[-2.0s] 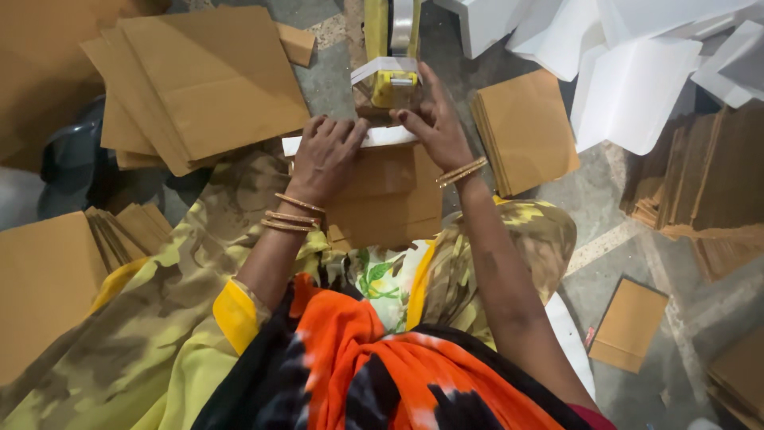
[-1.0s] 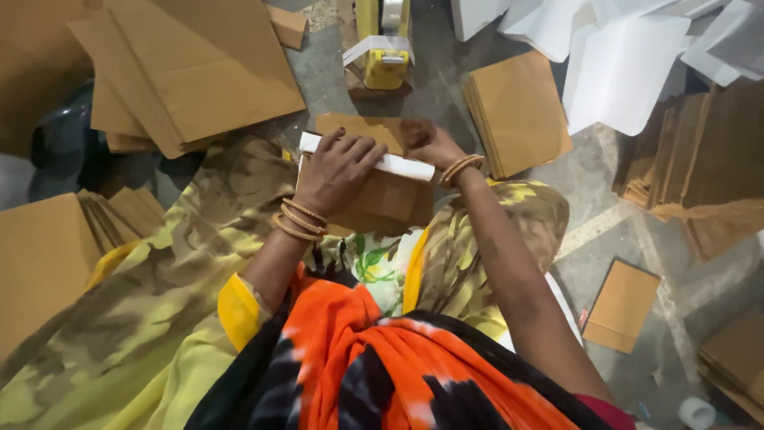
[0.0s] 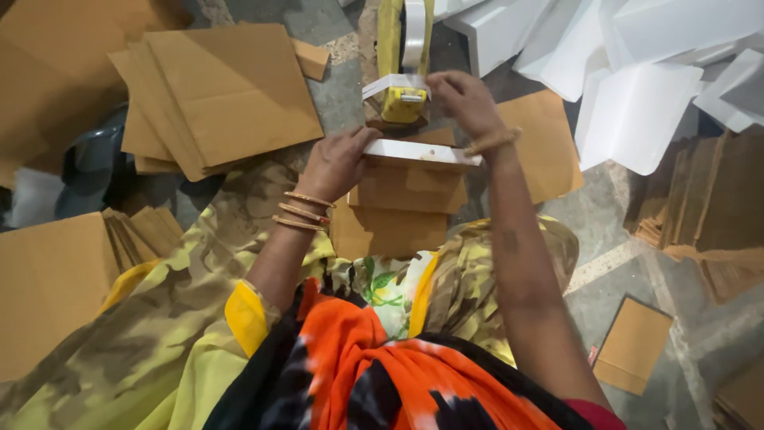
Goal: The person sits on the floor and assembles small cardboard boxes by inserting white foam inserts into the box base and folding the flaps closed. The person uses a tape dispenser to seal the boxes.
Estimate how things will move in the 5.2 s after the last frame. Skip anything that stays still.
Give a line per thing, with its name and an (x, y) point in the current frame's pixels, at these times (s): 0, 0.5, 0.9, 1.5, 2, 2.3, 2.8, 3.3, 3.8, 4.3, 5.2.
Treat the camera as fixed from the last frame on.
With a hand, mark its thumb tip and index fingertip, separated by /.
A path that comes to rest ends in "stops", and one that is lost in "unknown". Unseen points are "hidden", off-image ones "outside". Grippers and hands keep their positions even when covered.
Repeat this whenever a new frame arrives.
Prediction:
foam insert with cardboard cover: (412, 173) (432, 159) (433, 157) (426, 161) (430, 168) (429, 201) (432, 199) (434, 205) (430, 205) hidden hidden
white folded foam insert: (635, 116) (635, 116) (635, 116) (635, 116) (635, 116) (635, 116) (635, 116) (635, 116) (635, 116) (660, 103) (460, 169)
brown creased cardboard sheet: hidden hidden hidden hidden hidden hidden (416, 155) (416, 155) (416, 155) (416, 155) (389, 154)
left hand: (363, 153)/(375, 133) (385, 144)/(394, 123) (404, 146)/(395, 124) (391, 160)/(389, 134) (390, 166)/(383, 135) (389, 196)/(390, 176) (389, 195)/(386, 173) (403, 204)/(405, 160) (404, 200)/(399, 164) (235, 135)/(224, 115) (371, 163)/(358, 133)
right hand: (434, 84)/(425, 83) (400, 170)/(397, 164) (397, 169)/(392, 162) (420, 128)/(434, 95) (404, 124)/(424, 67) (401, 166)/(400, 133) (414, 160)/(421, 145) (416, 198)/(422, 174) (432, 187)/(439, 164) (596, 127)/(596, 121) (498, 193)/(502, 164)

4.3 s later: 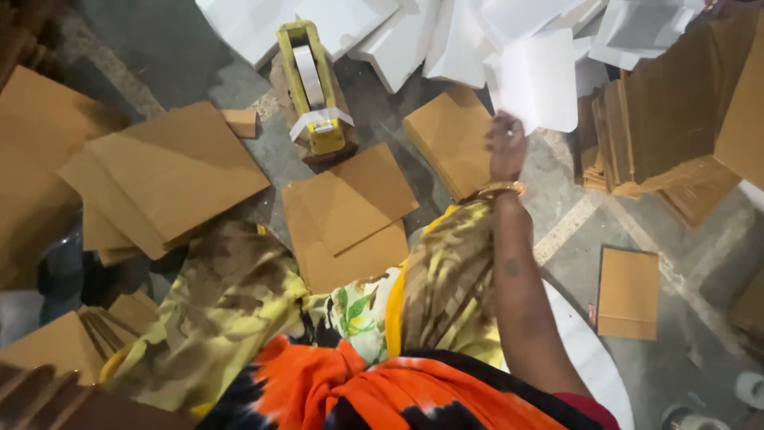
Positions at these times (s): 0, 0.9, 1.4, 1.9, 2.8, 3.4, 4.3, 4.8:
white folded foam insert: (534, 81) (370, 187) (336, 237) (336, 234) (331, 241) (333, 229) (330, 216) (332, 226)
brown creased cardboard sheet: (356, 198) (327, 189) (320, 193) (150, 154) (182, 138) stops
brown creased cardboard sheet: (340, 260) (340, 260) (340, 260) (340, 260) (343, 191) (343, 206) hidden hidden
left hand: (174, 212)/(162, 198) (313, 202)/(292, 179) (289, 198)/(274, 179) (156, 192)/(113, 178) (304, 199)/(294, 188) (331, 234)/(307, 206) (311, 217)/(306, 195) (324, 220)/(319, 203)
right hand: (498, 115)/(500, 109) (420, 196)/(412, 171) (362, 252)/(337, 242) (356, 256)/(334, 241) (347, 258)/(328, 241) (335, 225)/(322, 205) (356, 202)/(362, 181) (279, 174)/(265, 152)

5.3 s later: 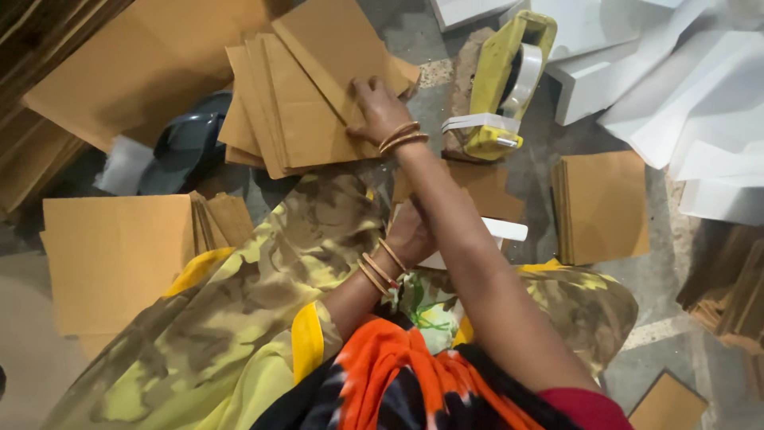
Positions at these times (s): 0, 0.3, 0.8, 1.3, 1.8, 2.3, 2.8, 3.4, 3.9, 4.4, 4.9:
white folded foam insert: (492, 234) (457, 238) hidden hidden hidden hidden (458, 217) (444, 217) (457, 216) (455, 215) (463, 217)
brown creased cardboard sheet: (337, 57) (381, 52) (460, 237) (458, 239) (458, 236) (459, 240) (449, 251) (441, 252) (436, 248) (441, 252) (453, 251)
left hand: (455, 219)/(454, 203) (440, 222)/(449, 211) (428, 189)/(436, 181) (442, 203)/(446, 181) (442, 194)/(446, 183) (447, 208)/(449, 198) (453, 220)/(459, 202) (449, 214)/(454, 194) (440, 224)/(448, 198) (424, 239)/(435, 203) (437, 229)/(441, 208)
right hand: (348, 129)/(353, 79) (450, 96)/(438, 60) (508, 288)/(509, 258) (467, 273)/(459, 248) (463, 276)/(456, 243) (471, 253)/(488, 214) (463, 250)/(482, 217) (457, 253)/(465, 215) (447, 242)/(455, 226) (446, 237)/(460, 208) (479, 236)/(503, 213)

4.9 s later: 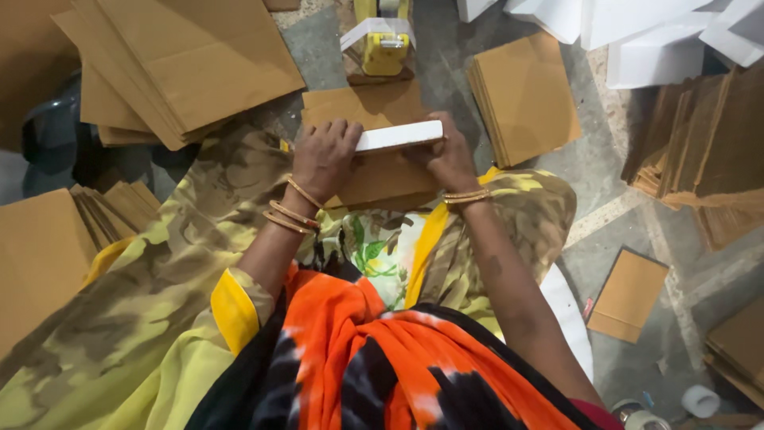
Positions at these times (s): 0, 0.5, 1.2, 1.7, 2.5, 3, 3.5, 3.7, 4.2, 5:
white folded foam insert: (382, 139) (377, 132) (382, 116) (366, 120) (368, 115) (370, 114) (370, 118) (370, 116) (386, 145) (399, 129)
brown creased cardboard sheet: (380, 174) (374, 172) (378, 157) (367, 159) (368, 155) (371, 156) (369, 158) (371, 157) (381, 178) (394, 165)
left hand: (360, 158)/(356, 134) (341, 150)/(342, 128) (364, 141)/(354, 108) (349, 128)/(350, 107) (351, 120)/(352, 102) (350, 125)/(351, 107) (353, 127)/(356, 106) (353, 126)/(355, 103) (370, 152)/(371, 135) (362, 137)/(363, 116)
right hand: (404, 154)/(421, 124) (402, 151)/(419, 117) (398, 138)/(425, 97) (400, 141)/(422, 107) (412, 94)/(409, 97) (421, 136)/(424, 130) (419, 85)/(429, 48) (404, 79)/(417, 34) (414, 131)/(411, 94) (445, 148)/(435, 117)

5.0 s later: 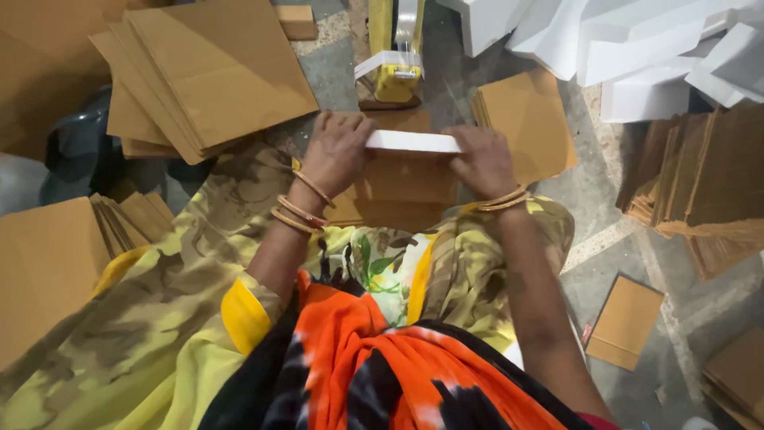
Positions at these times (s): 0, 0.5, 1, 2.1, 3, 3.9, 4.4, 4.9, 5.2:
white folded foam insert: (406, 142) (409, 143) (441, 128) (460, 125) (432, 165) (433, 157) (378, 148) (354, 133) (353, 131)
brown creased cardboard sheet: (400, 177) (407, 177) (433, 165) (421, 164) (423, 198) (420, 191) (413, 171) (364, 169) (362, 165)
left hand: (370, 148)/(372, 129) (363, 147)/(375, 126) (391, 142)/(395, 114) (390, 143)/(386, 113) (384, 181)/(376, 160) (408, 170)/(377, 107) (400, 148)/(419, 107) (373, 134)/(383, 102) (379, 133)/(379, 116)
right hand: (449, 162)/(440, 132) (409, 54)/(405, 64) (394, 161)/(392, 158) (398, 101)/(415, 45) (406, 153)/(406, 138) (442, 173)/(432, 145) (381, 202)/(382, 176) (437, 64)/(431, 68) (412, 84)/(411, 87)

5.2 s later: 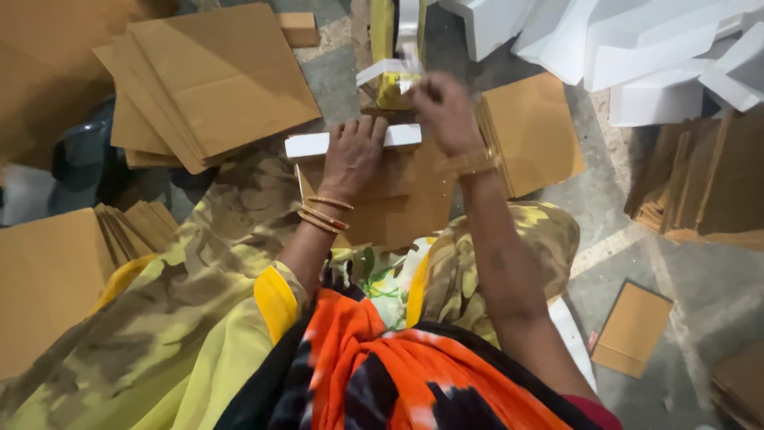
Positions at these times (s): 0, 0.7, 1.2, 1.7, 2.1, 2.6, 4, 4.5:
white folded foam insert: (355, 141) (355, 139) (357, 139) (365, 157) (371, 146) (373, 151) (439, 138) (436, 138)
brown creased cardboard sheet: (364, 174) (366, 176) (367, 175) (372, 190) (372, 186) (378, 189) (440, 173) (427, 175)
left hand: (381, 142)/(381, 125) (378, 142)/(382, 126) (378, 140)/(384, 122) (393, 163)/(398, 141) (397, 156)/(401, 139) (378, 158)/(392, 138) (402, 154)/(397, 129) (396, 158)/(389, 134)
right hand: (414, 93)/(413, 96) (417, 152)/(426, 144) (407, 107)/(424, 60) (418, 144)/(429, 107) (437, 145)/(439, 122) (418, 160)/(416, 148) (402, 168)/(397, 166) (432, 148)/(439, 139)

